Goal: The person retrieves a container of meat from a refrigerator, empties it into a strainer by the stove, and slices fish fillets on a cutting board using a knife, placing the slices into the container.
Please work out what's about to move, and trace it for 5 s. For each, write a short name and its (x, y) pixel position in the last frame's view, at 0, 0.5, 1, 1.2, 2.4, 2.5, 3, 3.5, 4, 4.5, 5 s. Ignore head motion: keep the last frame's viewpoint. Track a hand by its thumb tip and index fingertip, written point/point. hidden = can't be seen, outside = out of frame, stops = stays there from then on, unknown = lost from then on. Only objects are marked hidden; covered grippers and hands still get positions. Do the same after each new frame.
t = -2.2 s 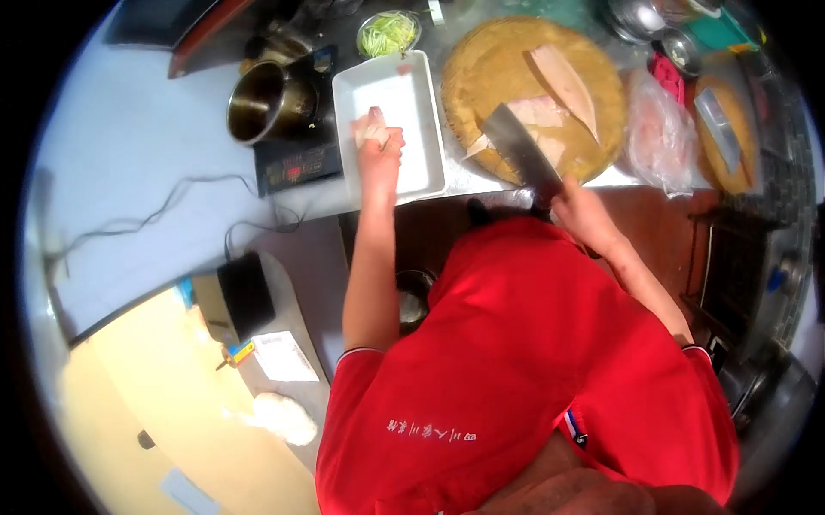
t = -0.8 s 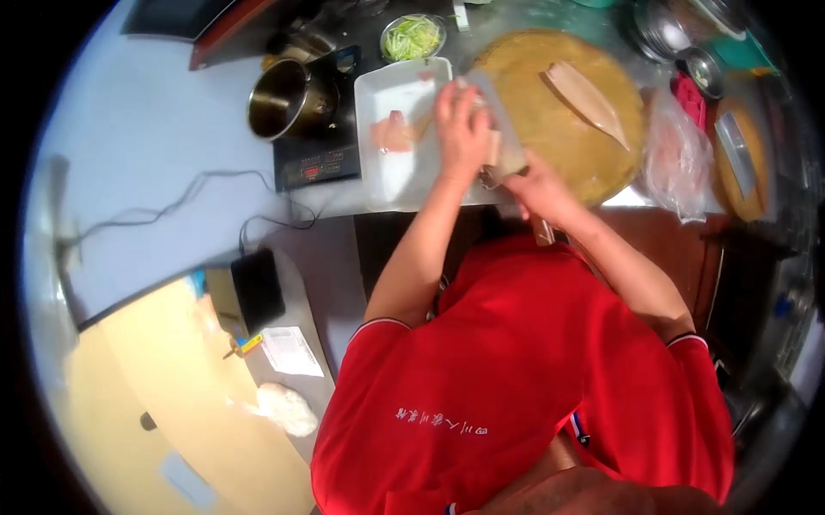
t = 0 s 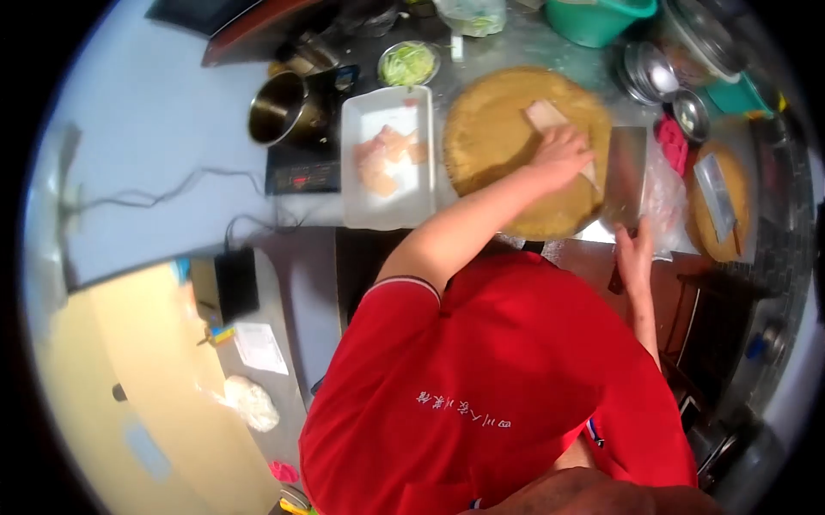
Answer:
steel cleaver: (625, 180) (601, 176) (568, 173) (524, 144) (518, 152) (520, 161) (520, 164) (519, 166) (516, 167) stops
pale pink fish fillet: (558, 133) (516, 155) (521, 160) (524, 171) (523, 135) (520, 133) (517, 133) (514, 134) stops
left hand: (573, 165)/(590, 155) (515, 185)/(527, 188) (532, 169)/(527, 145) (542, 180)/(538, 146) (531, 191)/(530, 154) (531, 193)/(531, 157) (528, 193)/(529, 160) (524, 194)/(526, 165) (522, 196)/(522, 168) (518, 197)/(520, 171) (517, 198)/(518, 174)
right hand: (618, 226)/(623, 221) (606, 229)/(614, 228) (572, 217)/(579, 201) (544, 194)/(558, 176) (537, 197)/(551, 176) (541, 205)/(554, 183) (542, 208)/(553, 184) (543, 209)/(553, 183) (542, 210)/(551, 186) stops

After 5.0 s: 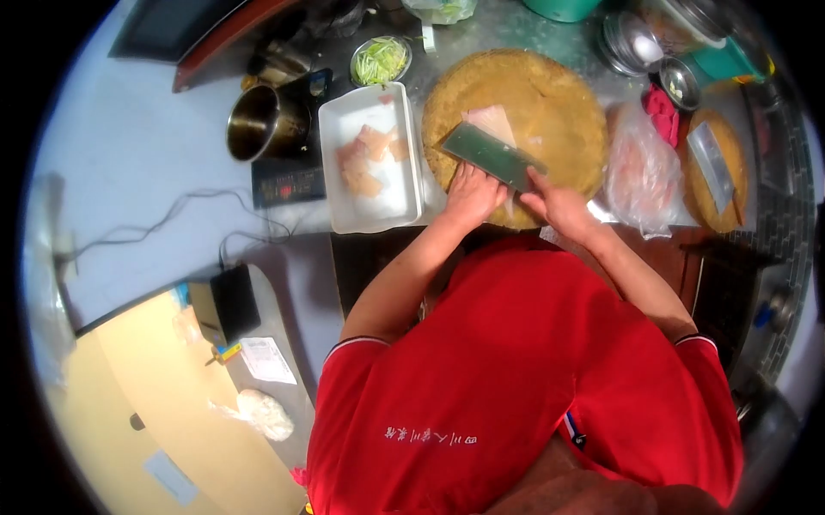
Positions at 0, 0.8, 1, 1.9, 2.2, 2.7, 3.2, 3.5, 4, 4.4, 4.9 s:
steel cleaver: (494, 157) (496, 163) (505, 176) (506, 179) (508, 189) (504, 186) (500, 184) (503, 190) (507, 197) (509, 204) (510, 206)
pale pink fish fillet: (491, 125) (493, 127) (496, 131) (497, 134) (498, 139) (498, 138) (498, 140) stops
left hand: (503, 187)/(502, 162) (502, 194)/(503, 170) (502, 195)/(505, 172) (503, 200)/(503, 179) (503, 202)/(504, 182) (501, 201)/(503, 183) (497, 202)/(502, 186) stops
right hand: (528, 199)/(535, 175) (528, 205)/(534, 176) (538, 218)/(545, 186) (534, 222)/(542, 196) (538, 231)/(546, 204) (534, 231)/(542, 205) (531, 231)/(538, 205) (534, 233)/(541, 212) (537, 244)/(545, 223) (543, 249)/(547, 229) (545, 246)/(547, 231)

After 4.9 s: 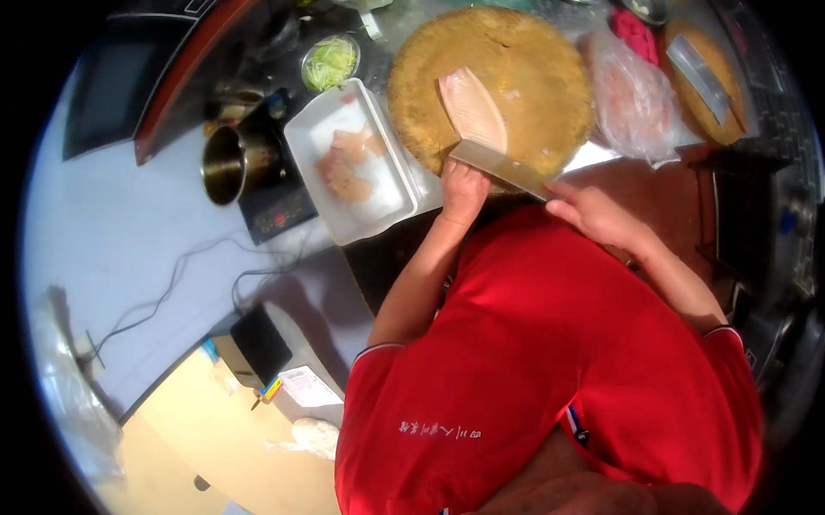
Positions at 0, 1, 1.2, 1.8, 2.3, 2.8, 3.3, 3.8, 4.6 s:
steel cleaver: (504, 171) (550, 113) (511, 106) (491, 109) (498, 113) (490, 114) (485, 116) (475, 115) (463, 121)
pale pink fish fillet: (473, 111) (463, 109) (460, 113) (430, 125) (431, 122) (479, 94) (475, 95) (472, 93) (467, 99)
left hand: (483, 170)/(487, 155) (443, 148)/(448, 138) (441, 142)/(445, 133) (478, 115)/(482, 89) (485, 118)/(484, 101) (482, 124)/(484, 104) (475, 130)/(476, 112) (475, 134)/(473, 114) (467, 139)/(465, 120)
right hand: (552, 205)/(550, 187) (592, 164)/(582, 154) (563, 149)/(558, 130) (533, 143)/(535, 119) (539, 151)/(541, 128) (536, 146)/(536, 127) (531, 152)/(530, 132) (518, 144)/(519, 129) (508, 149)/(508, 134)

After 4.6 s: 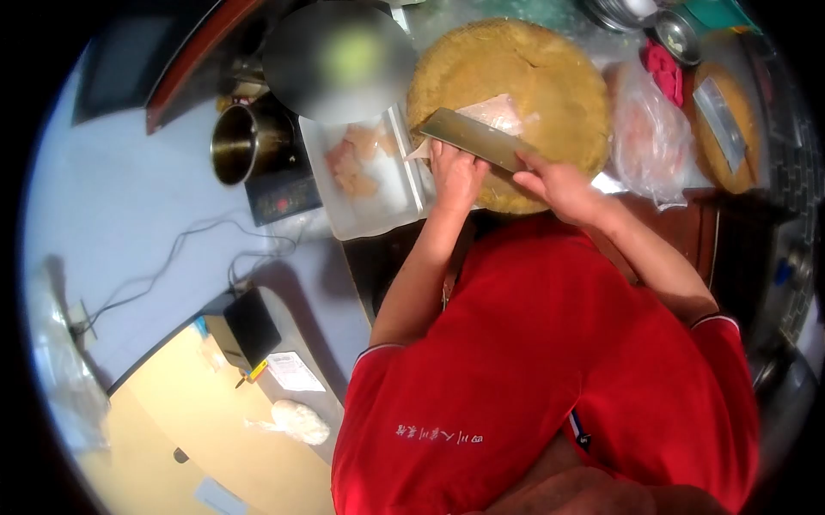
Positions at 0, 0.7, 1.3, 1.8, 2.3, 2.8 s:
steel cleaver: (480, 140) (475, 149) (466, 147) (459, 154) (453, 160) (448, 161)
pale pink fish fillet: (487, 116) (488, 122) (485, 119) (481, 125) stops
left hand: (481, 156)/(482, 138) (472, 163)/(469, 150) (462, 156)/(459, 145) (460, 160)/(455, 147) (455, 165)/(451, 151) (452, 161)/(449, 149)
right hand: (520, 177)/(522, 159) (513, 191)/(516, 171) (500, 184)/(505, 163) (501, 191)/(507, 170) (496, 196)/(499, 173) (489, 192)/(492, 175)

